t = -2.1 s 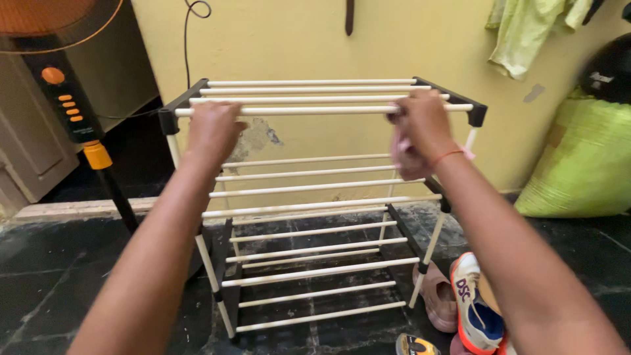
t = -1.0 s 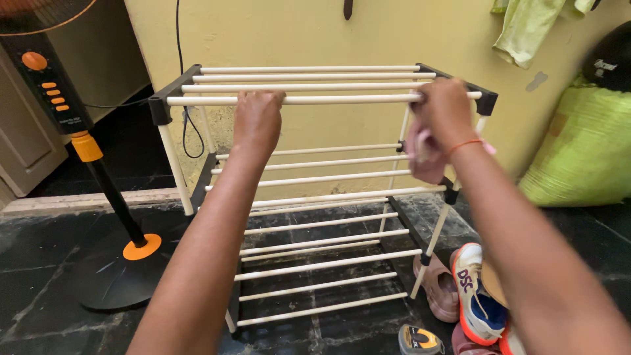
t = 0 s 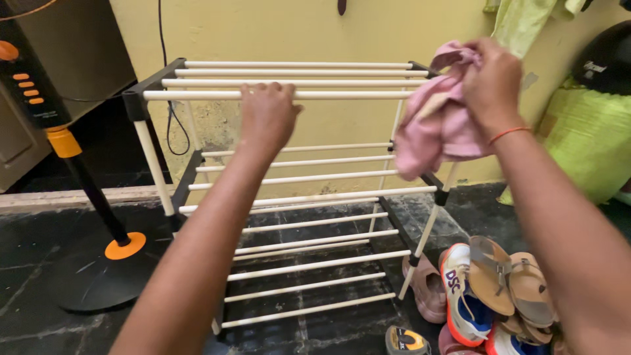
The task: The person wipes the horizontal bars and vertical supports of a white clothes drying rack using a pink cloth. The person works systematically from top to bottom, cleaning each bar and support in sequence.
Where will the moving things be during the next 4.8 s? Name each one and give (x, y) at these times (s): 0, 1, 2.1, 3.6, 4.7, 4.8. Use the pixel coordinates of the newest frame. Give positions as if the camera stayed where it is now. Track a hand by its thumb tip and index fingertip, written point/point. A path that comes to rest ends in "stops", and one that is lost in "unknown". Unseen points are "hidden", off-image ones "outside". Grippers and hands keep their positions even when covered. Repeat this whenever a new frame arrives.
pink cloth: (440, 118) (340, 232) hidden (460, 139) (442, 119) (452, 124)
left hand: (304, 106)/(290, 95) (287, 204)/(292, 175) unknown
right hand: (466, 67)/(457, 54) (346, 186)/(339, 174) unknown

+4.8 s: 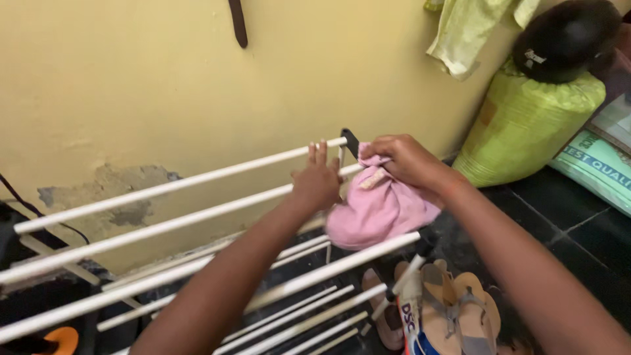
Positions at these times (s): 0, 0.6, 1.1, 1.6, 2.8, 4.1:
pink cloth: (380, 205) (490, 260) (399, 229) (320, 209) (212, 244) (217, 230)
left hand: (343, 179)/(335, 160) (367, 186)/(346, 159) (275, 225)/(257, 212) (196, 232)/(188, 214) (148, 257)/(141, 241) (20, 262)/outside
right hand: (376, 164)/(362, 158) (460, 206)/(437, 193) (361, 195)/(348, 172) (246, 236)/(250, 232) (205, 249)/(199, 232) (196, 187)/(185, 180)

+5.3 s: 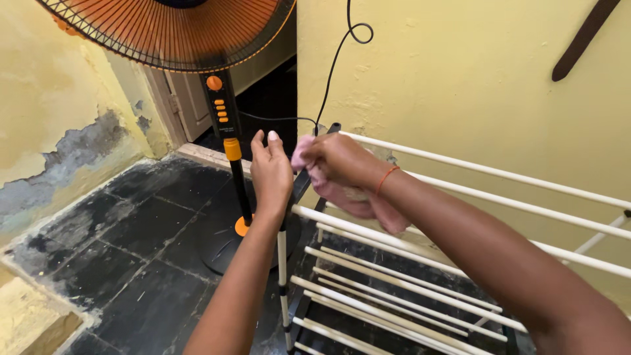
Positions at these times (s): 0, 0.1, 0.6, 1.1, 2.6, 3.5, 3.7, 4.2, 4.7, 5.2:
pink cloth: (345, 192) (368, 199) (350, 211) (335, 211) (367, 180) (369, 183) (416, 193) (466, 217) (517, 232) (563, 244)
left hand: (272, 132)/(259, 129) (270, 132)/(260, 130) (268, 135)/(265, 134) (248, 139)/(250, 129) (346, 173)/(322, 150) (344, 176)/(322, 151) (346, 171)/(324, 148) (428, 172)/(420, 148) (449, 175)/(433, 162) (447, 173)/(432, 159)
right hand: (310, 165)/(300, 159) (308, 177)/(298, 176) (316, 191)/(300, 184) (311, 199)/(302, 196) (342, 137)/(335, 128) (370, 144)/(371, 145) (413, 148)/(424, 150) (460, 168)/(461, 171) (533, 186)/(539, 188) (584, 198)/(587, 198)

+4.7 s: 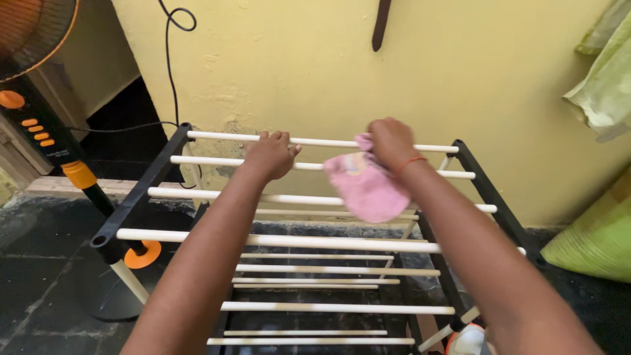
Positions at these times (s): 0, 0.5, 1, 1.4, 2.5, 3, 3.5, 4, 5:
pink cloth: (367, 184) (408, 183) (349, 181) (411, 179) (422, 187) (335, 204) (219, 200) (339, 207) (467, 174)
left hand: (298, 146)/(285, 136) (296, 145)/(284, 134) (295, 145)/(284, 136) (296, 145)/(285, 133) (292, 155)/(278, 137) (213, 165)/(226, 146) (187, 134)/(182, 120) (204, 137)/(193, 133) (436, 184)/(421, 170)
right hand: (370, 139)/(374, 140) (414, 140)/(417, 140) (356, 137)/(362, 138) (426, 139)/(433, 144) (442, 153)/(430, 135) (324, 169)/(316, 153) (200, 165)/(197, 153) (338, 173)/(335, 157) (482, 157)/(466, 147)

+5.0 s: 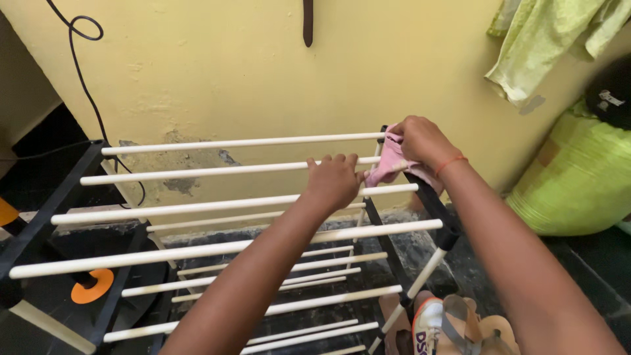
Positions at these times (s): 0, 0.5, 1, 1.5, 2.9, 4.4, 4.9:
pink cloth: (396, 161) (410, 179) (356, 207) (157, 217) (342, 214) (183, 308) (212, 299)
left hand: (365, 173)/(352, 162) (364, 173)/(351, 161) (287, 203)/(280, 198) (77, 191)/(69, 200) (212, 261)/(171, 224) (135, 330)/(108, 300) (142, 328)/(113, 300)
right hand: (407, 143)/(391, 135) (406, 153)/(397, 151) (340, 201)/(325, 189) (117, 205)/(124, 201) (314, 219)/(307, 201) (147, 314)/(141, 307) (179, 308)/(176, 302)

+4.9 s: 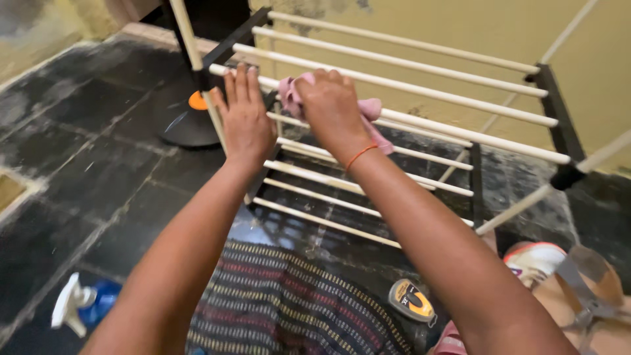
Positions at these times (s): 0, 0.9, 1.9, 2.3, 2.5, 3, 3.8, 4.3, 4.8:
pink cloth: (333, 106) (343, 120) (277, 110) (333, 124) (307, 116) (338, 127) (476, 194) (506, 166) (542, 170)
left hand: (264, 113)/(251, 70) (257, 95)/(259, 80) (210, 81)/(200, 59) (209, 80)/(204, 64) (209, 81)/(202, 64) (209, 82)/(203, 67) (397, 137)/(392, 115) (411, 136)/(402, 133) (446, 113)/(436, 88)
right hand: (303, 98)/(302, 92) (302, 108)/(302, 99) (230, 91)/(235, 85) (298, 112)/(296, 98) (259, 104)/(264, 96) (302, 113)/(302, 101) (494, 188)/(502, 164) (506, 161)/(509, 161) (521, 126)/(526, 126)

